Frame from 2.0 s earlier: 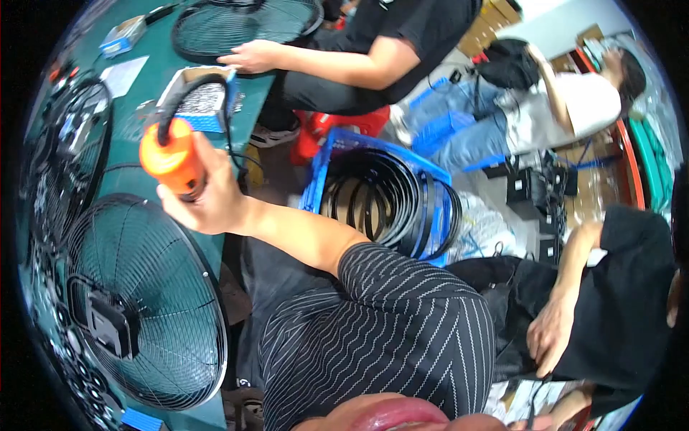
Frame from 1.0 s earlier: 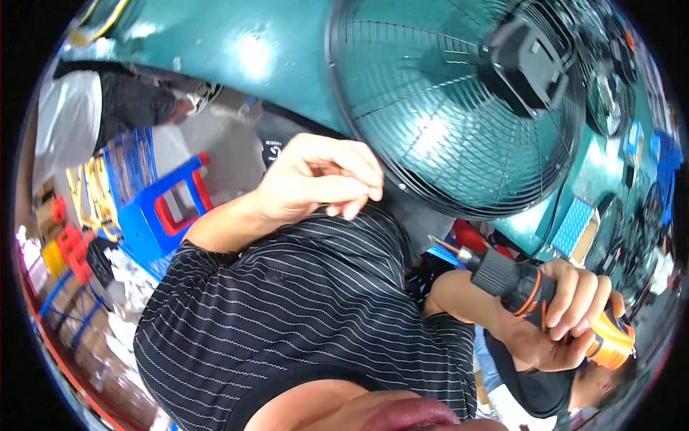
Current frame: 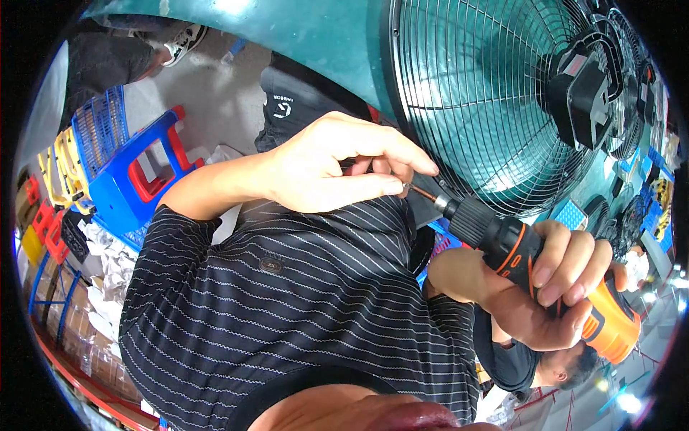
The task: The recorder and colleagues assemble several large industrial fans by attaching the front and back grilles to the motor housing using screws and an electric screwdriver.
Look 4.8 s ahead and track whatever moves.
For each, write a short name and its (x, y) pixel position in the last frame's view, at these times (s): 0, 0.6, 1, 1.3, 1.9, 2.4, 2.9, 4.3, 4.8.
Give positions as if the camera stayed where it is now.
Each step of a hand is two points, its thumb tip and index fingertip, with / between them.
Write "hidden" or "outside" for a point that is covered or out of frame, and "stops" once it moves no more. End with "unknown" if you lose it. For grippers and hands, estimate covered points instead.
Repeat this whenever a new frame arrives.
orange and black electric screwdriver: (533, 264) (552, 261) (548, 258) (551, 258) (588, 156) (548, 92) (514, 50) (531, 234) (587, 216)
black round fan grille with motor housing: (506, 97) (506, 97) (506, 97) (506, 97) (506, 97) (524, 85) (523, 81) (509, 80) (526, 106)
small silver screw: (407, 183) (429, 177) (429, 176) (422, 179) (429, 58) (418, 55) (404, 56) hidden hidden
left hand: (392, 187)/(426, 172) (412, 174)/(446, 155) (416, 177)/(450, 157) (411, 174)/(444, 160) (403, 60)/(376, 11) (395, 65)/(368, 23) (381, 74)/(357, 32) outside outside
right hand: (580, 321)/(622, 273) (604, 324)/(633, 287) (600, 317)/(629, 276) (596, 318)/(636, 275) unknown

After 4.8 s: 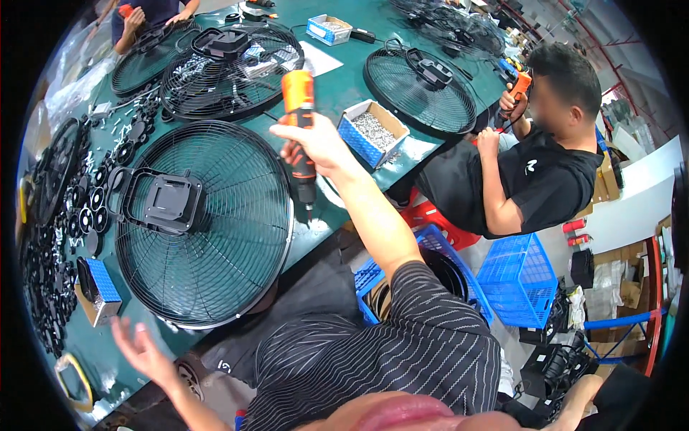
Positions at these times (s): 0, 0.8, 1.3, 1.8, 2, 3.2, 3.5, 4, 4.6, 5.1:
orange and black electric screwdriver: (301, 138) (355, 141) (363, 152) (284, 249) (204, 289) (180, 306) (157, 303) (141, 323) (146, 322) (142, 326)
small silver screw: hidden hidden hidden hidden (206, 339) (205, 329) (183, 319) (172, 314) (177, 315) (178, 316)
left hand: (137, 329)/(117, 319) (92, 303)/(81, 280) (88, 307)/(86, 310) (192, 343)/(186, 343) (204, 341)/(202, 341) (209, 337)/(205, 332) (191, 326)/(176, 331) (184, 318)/(167, 335) (190, 322)/(173, 334) (192, 324)/(175, 335)
right hand: (275, 129)/(284, 125) (322, 154)/(335, 133) (339, 140)/(350, 120) (285, 210)/(255, 166) (160, 274)/(148, 231) (137, 307)/(123, 265) (118, 311)/(105, 272) (121, 347)/(97, 312) (121, 341)/(98, 307) (122, 343)/(100, 318)

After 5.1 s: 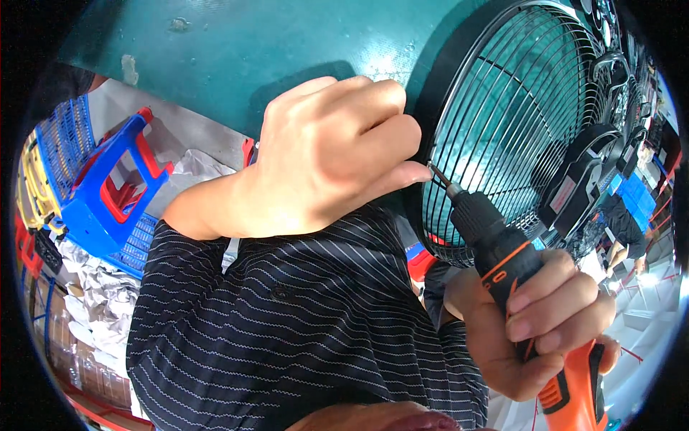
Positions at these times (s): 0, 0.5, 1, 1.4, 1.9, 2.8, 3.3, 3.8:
orange and black electric screwdriver: (523, 293) (530, 292) (561, 289) (505, 273) (527, 243) (516, 295) (525, 302) (533, 356)
black round fan grille with motor housing: (517, 138) (518, 139) (511, 139) (474, 117) (492, 121) (490, 113) stops
left hand: (407, 180)/(379, 152) (409, 182)/(380, 154) (431, 96)/(439, 53) (542, 42)/outside (432, 108)/(392, 12) unknown
right hand: (541, 379)/(601, 357) (545, 383)/(616, 363) (601, 331)/(614, 298) (512, 263)/(520, 253) (531, 239)/(532, 225) (513, 296)/(523, 278) (515, 311)/(529, 288) (524, 363)/(557, 343)

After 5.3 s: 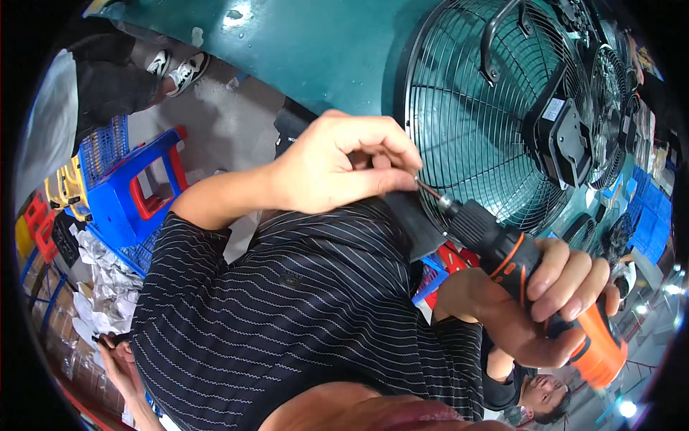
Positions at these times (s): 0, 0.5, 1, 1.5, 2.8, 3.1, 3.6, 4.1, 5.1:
orange and black electric screwdriver: (533, 278) (502, 241) (493, 218) (500, 191) (523, 310) (516, 298) (516, 274) (515, 261) (565, 307)
black round fan grille with motor housing: (501, 119) (499, 125) (503, 139) (511, 130) (499, 124) (494, 114) (492, 111) (490, 111) (493, 120)
small silver screw: (417, 179) (414, 134) (422, 139) (419, 133) hidden hidden hidden hidden hidden
left hand: (397, 184)/(409, 170) (398, 138)/(370, 115) (402, 144)/(380, 115) (404, 145)/(378, 111) (391, 44)/(489, 38) (379, 29)/(471, 19) (378, 28)/(461, 12) (377, 19)/(458, 4) (372, 29)/(469, 17)
right hand: (574, 352)/(624, 292) (512, 316)/(598, 277) (487, 310)/(588, 279) (511, 272)/(611, 205) (531, 309)/(542, 295) (525, 297)/(530, 285) (526, 271)/(530, 261) (526, 255)/(528, 245) (561, 291)/(570, 291)

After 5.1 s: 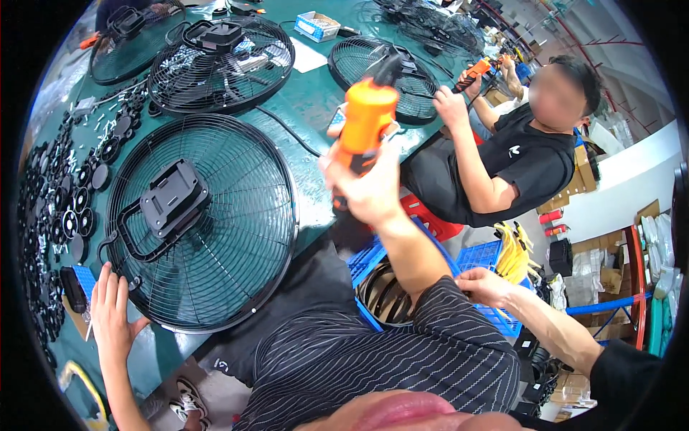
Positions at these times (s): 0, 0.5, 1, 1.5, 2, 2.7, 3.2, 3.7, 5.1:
orange and black electric screwdriver: (358, 140) (355, 53) (325, 131) (299, 195) (307, 192) (306, 194) (328, 170) (342, 152) (341, 152)
black round fan grille with motor housing: (202, 223) (201, 222) (205, 223) (246, 238) (251, 242) (252, 243) (245, 243) (215, 214) (215, 214)
left hand: (138, 324)/(118, 279) (141, 325)/(120, 280) (137, 323)/(122, 277) (286, 353)/(280, 377) (294, 364)/(287, 378) (298, 370)/(289, 380) (280, 376)/(276, 371) (198, 360)/(189, 347) (291, 312)/(281, 305)
right hand: (324, 161)/(335, 136) (332, 35)/(335, 42) (256, 324)/(257, 323) (288, 343)/(282, 339) (300, 328)/(298, 323) (299, 350)/(293, 345) (323, 328)/(312, 324) (335, 152)/(328, 148) (335, 142)/(330, 141)

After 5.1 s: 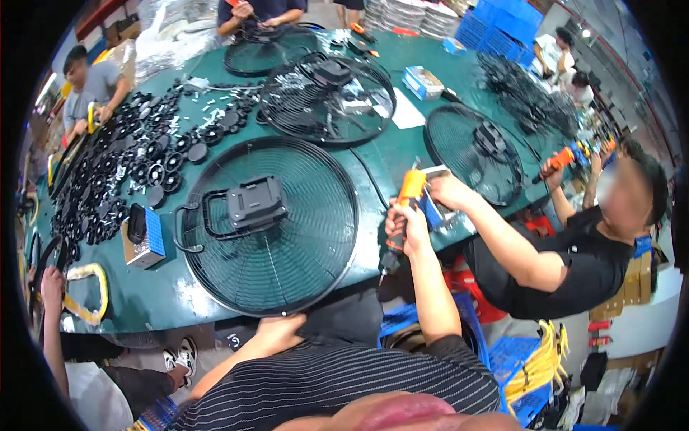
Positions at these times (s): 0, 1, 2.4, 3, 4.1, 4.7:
orange and black electric screwdriver: (402, 215) (414, 214) (427, 208) (411, 215) (398, 240) (392, 245)
black round fan grille with motor housing: (271, 224) (271, 224) (294, 242) (253, 232) stops
left hand: (303, 335)/(297, 326) (238, 389)/(235, 383) (282, 327)/(277, 302) (138, 235)/(134, 224) (112, 234)/(108, 231) (137, 250)/(135, 245)
right hand: (398, 205)/(395, 202) (409, 208)/(404, 205) (428, 197)/(414, 192) (397, 216)/(399, 210) (391, 227)/(385, 213) (388, 234)/(382, 216)

